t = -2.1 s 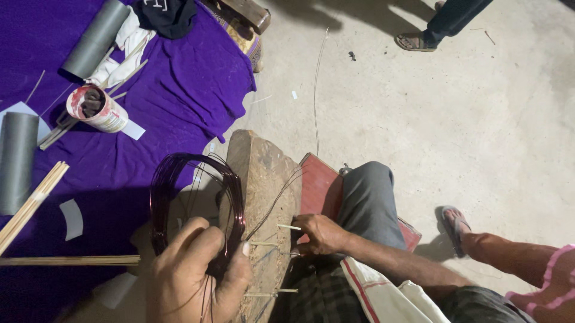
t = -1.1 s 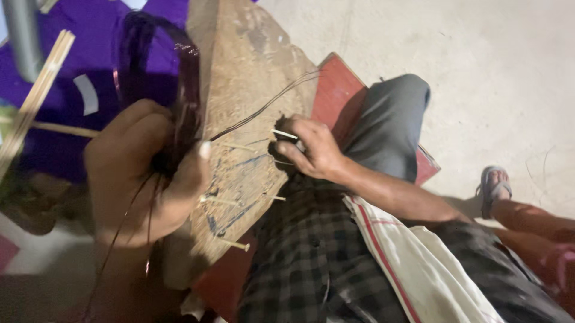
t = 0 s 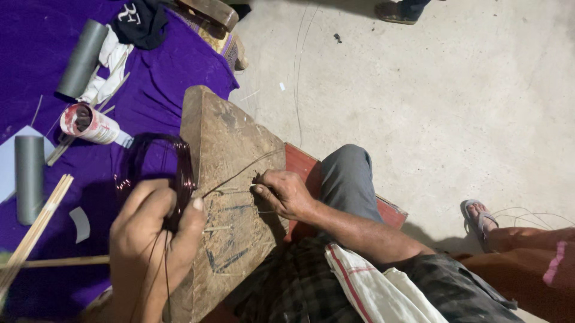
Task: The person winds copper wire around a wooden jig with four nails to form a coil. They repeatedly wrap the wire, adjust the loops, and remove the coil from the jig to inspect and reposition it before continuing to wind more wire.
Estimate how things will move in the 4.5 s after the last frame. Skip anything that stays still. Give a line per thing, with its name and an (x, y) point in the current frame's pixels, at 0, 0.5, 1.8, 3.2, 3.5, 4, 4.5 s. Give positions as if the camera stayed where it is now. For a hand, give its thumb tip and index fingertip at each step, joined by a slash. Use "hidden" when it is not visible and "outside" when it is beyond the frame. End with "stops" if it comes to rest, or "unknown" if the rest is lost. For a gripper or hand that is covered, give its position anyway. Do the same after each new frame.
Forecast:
wooden winding jig with pegs: (229, 197) (217, 191) (215, 205) (227, 199) (227, 199) (227, 203) (197, 214)
loose bundle of copper wire loops: (157, 175) (153, 164) (160, 174) (153, 169) (153, 170) (153, 176) (140, 189)
copper wire winding with trailing strands: (241, 170) (220, 176) (233, 162) (228, 187) (233, 188) (250, 192) (237, 178)
left hand: (196, 205)/(181, 204) (190, 196)/(179, 193) (177, 199)/(166, 215) (190, 210)/(170, 215) (189, 209)/(169, 217) (188, 210)/(172, 214) (161, 189)/(146, 208)
right hand: (255, 189)/(264, 189) (237, 169)/(233, 150) (277, 172)/(275, 164) (259, 182)/(248, 178) (275, 203)/(264, 199) (270, 256)/(266, 211) (261, 224)/(257, 191)

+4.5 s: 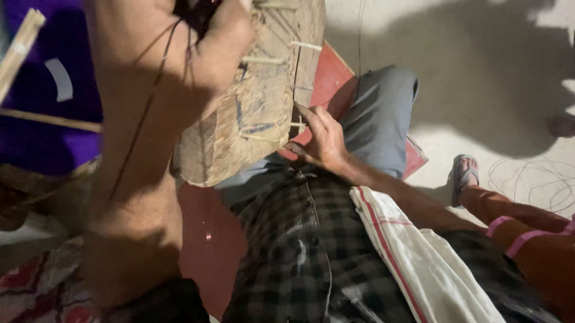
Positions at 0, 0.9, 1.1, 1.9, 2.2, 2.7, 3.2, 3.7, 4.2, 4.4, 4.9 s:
wooden winding jig with pegs: (256, 81) (258, 83) (262, 78) (268, 74) (265, 66) (254, 94) (280, 61) (278, 63) (269, 63) (269, 64) (264, 58)
loose bundle of copper wire loops: (198, 11) (239, 11) (233, 2) outside outside outside outside outside outside outside outside
copper wire winding with trailing strands: (295, 72) (257, 110) (274, 87) (271, 85) (270, 84) (266, 104) (277, 87) (278, 92) (274, 93) (276, 93) (269, 98)
left hand: (223, 25)/(197, 45) (239, 33)/(234, 29) (235, 28)/(224, 27) (240, 19)/(222, 33) (231, 6)/(209, 24) (249, 16)/(223, 22) (252, 13)/(218, 24) (252, 20)/(222, 30) (243, 26)/(219, 34) (243, 26)/(216, 42) (230, 27)/(201, 46)
right hand: (287, 147)/(298, 106) (289, 102)/(310, 94) (313, 18)/(318, 17) unknown

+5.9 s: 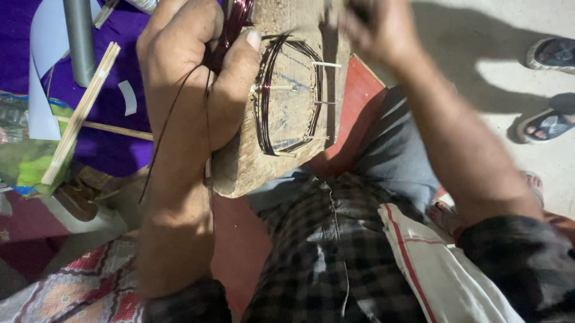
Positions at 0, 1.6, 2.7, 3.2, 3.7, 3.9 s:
wooden winding jig with pegs: (283, 76) (300, 68) (304, 65) (301, 63) (301, 65) (296, 65)
loose bundle of copper wire loops: (234, 20) (255, 3) (265, 4) (245, 8) (252, 15) (238, 14)
left hand: (245, 45)/(223, 54) (259, 25)/(244, 37) (266, 25)/(250, 39) (258, 21)/(245, 33) (260, 32)/(256, 37) (254, 28)/(251, 34)

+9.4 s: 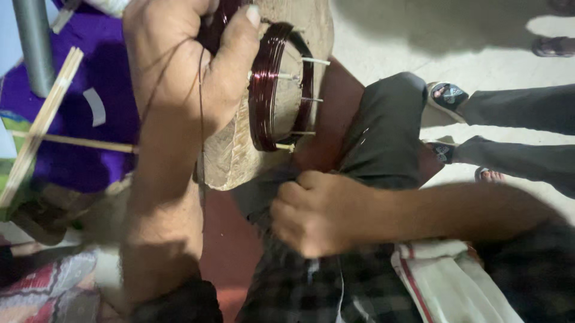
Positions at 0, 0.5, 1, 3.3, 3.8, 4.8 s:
wooden winding jig with pegs: (283, 72) (276, 71) (271, 76) (286, 64) (285, 66) (295, 37)
loose bundle of copper wire loops: (220, 16) (210, 17) (225, 27) (220, 10) (244, 15) (228, 23)
left hand: (239, 22)/(240, 31) (226, 21)/(231, 15) (243, 28)/(247, 25) (243, 19)/(235, 27) (275, 38)/(236, 25) (287, 137)/(244, 63)
right hand: (310, 214)/(310, 205) (304, 126)/(316, 130) unknown

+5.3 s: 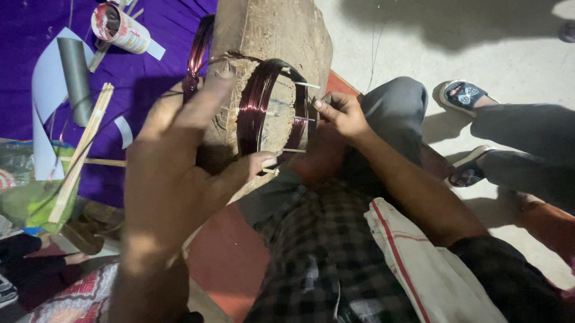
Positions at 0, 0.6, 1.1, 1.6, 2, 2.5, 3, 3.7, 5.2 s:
wooden winding jig with pegs: (270, 72) (247, 90) (234, 78) (224, 75) (228, 75) (227, 73) (226, 79) (237, 82) (216, 115)
loose bundle of copper wire loops: (198, 63) (161, 91) (178, 85) (182, 89) (184, 86) (187, 85) (191, 91) (193, 92) (184, 120)
copper wire winding with trailing strands: (272, 112) (254, 119) (252, 118) (252, 130) (255, 127) (253, 129) (257, 135) (259, 136) (268, 136)
left hand: (266, 162)/(224, 85) (237, 147)/(215, 104) (255, 157)/(229, 110) (256, 160)/(230, 110) (258, 162)/(233, 117) (257, 163)/(230, 121) (263, 171)/(232, 125) (260, 173)/(234, 126) (267, 174)/(233, 129)
right hand: (318, 104)/(319, 111) (314, 101)/(316, 106) (268, 117)/(273, 71) (269, 105)/(267, 70) (277, 108)/(273, 72) (272, 103)/(263, 80) (281, 113)/(275, 81) (281, 109)/(282, 91) (253, 208)/(257, 185)

